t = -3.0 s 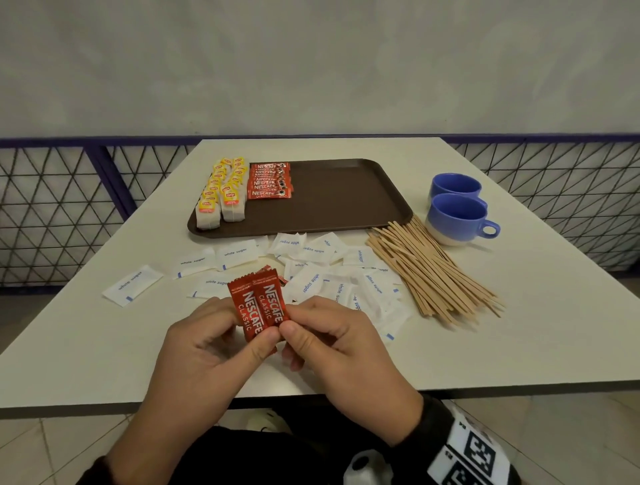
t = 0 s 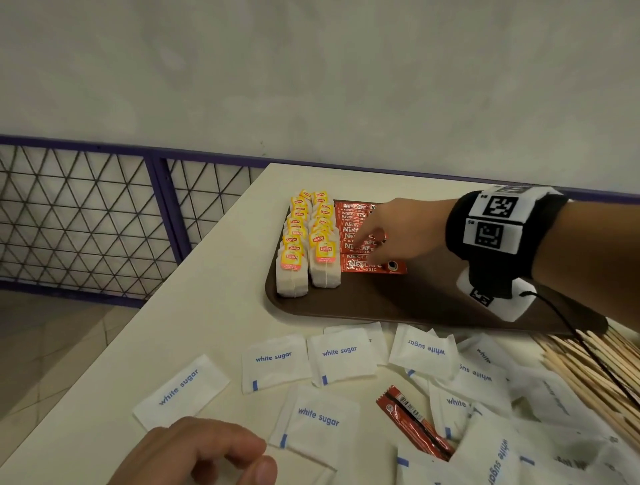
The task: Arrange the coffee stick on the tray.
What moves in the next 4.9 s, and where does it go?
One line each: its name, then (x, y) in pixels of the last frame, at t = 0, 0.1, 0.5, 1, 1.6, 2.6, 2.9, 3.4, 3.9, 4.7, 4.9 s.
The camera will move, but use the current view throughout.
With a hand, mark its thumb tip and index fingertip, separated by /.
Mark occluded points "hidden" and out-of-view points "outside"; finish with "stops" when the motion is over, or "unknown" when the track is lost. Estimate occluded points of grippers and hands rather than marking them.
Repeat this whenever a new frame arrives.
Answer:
red Nescafe coffee stick: (413, 422) (413, 422) (413, 424) (399, 394) outside (484, 395) (465, 383) (483, 346) (478, 357) outside outside
red Nescafe coffee stick: hidden hidden hidden hidden hidden (485, 439) (505, 453) (553, 412) (568, 441) outside outside
right hand: (363, 257)/(352, 244) (364, 252)/(353, 239) (406, 429)/(425, 415) (392, 380)/(395, 389) outside (488, 413)/(545, 440) (461, 429)/(504, 428) (493, 367)/(521, 392) (486, 373)/(503, 394) outside outside

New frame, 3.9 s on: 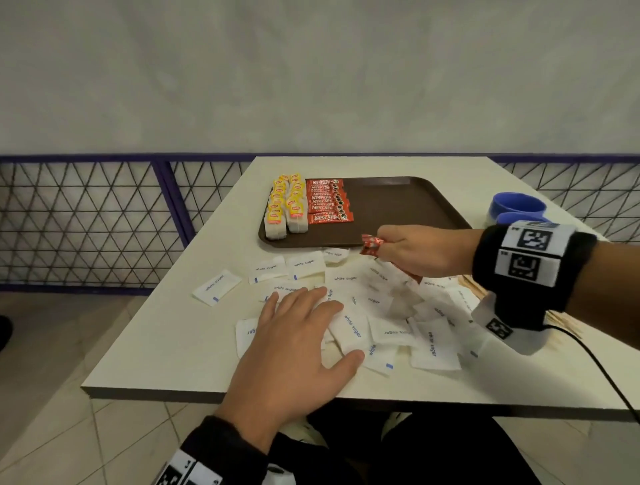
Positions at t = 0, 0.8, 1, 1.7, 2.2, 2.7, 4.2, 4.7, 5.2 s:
red Nescafe coffee stick: (372, 245) (412, 290) (388, 268) (378, 321) (383, 321) (385, 318) (393, 316) (349, 209) hidden
red Nescafe coffee stick: (411, 275) (455, 323) (425, 269) (399, 321) (399, 321) (401, 319) (391, 323) (347, 213) hidden
left hand: (363, 346)/(346, 294) (360, 347)/(351, 294) (372, 331)/(351, 272) (391, 328)/(379, 312) (374, 316)/(379, 307) (382, 320)/(380, 295) (385, 322)/(374, 303) (269, 314)/(266, 301) unknown
right hand: (372, 249)/(384, 261) (428, 300)/(438, 316) (408, 284)/(425, 296) (409, 337)/(395, 322) (416, 316)/(405, 313) (413, 323)/(408, 308) (410, 334)/(403, 325) (356, 210)/(361, 212) unknown

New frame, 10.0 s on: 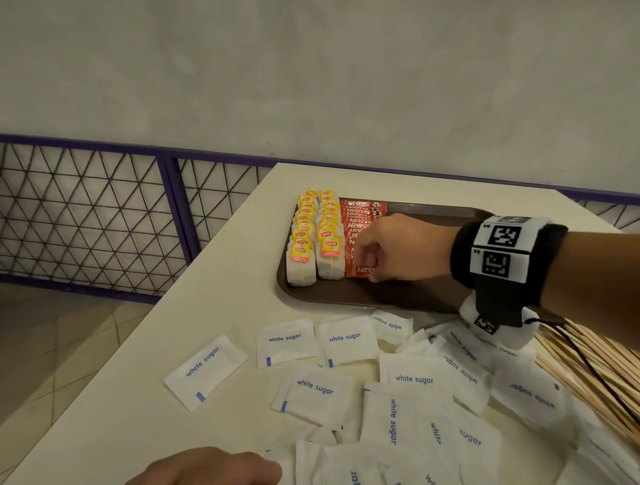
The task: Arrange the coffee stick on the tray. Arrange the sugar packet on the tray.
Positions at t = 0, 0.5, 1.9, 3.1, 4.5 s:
white sugar packet: (205, 371) (205, 371) (234, 360) (241, 378) outside
white sugar packet: (286, 342) (286, 342) outside outside outside

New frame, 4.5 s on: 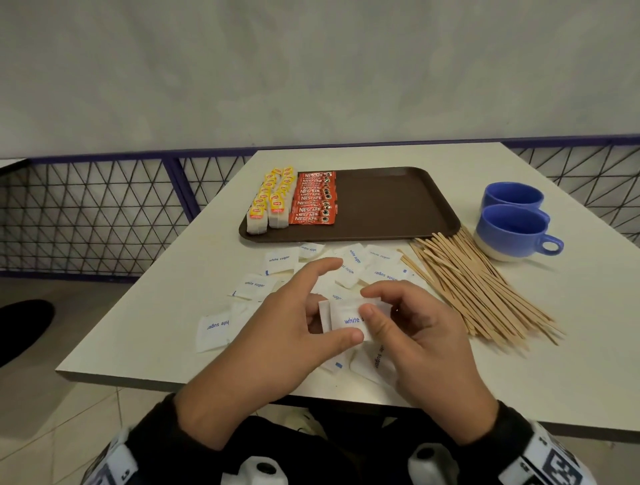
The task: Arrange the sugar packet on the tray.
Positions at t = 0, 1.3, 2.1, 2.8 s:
left hand: (368, 331)/(350, 252) (354, 334)/(350, 264) (333, 320)/(335, 308) (348, 314)/(343, 288)
right hand: (365, 312)/(362, 297) (362, 315)/(355, 285) (363, 312)/(362, 300) (360, 315)/(366, 295)

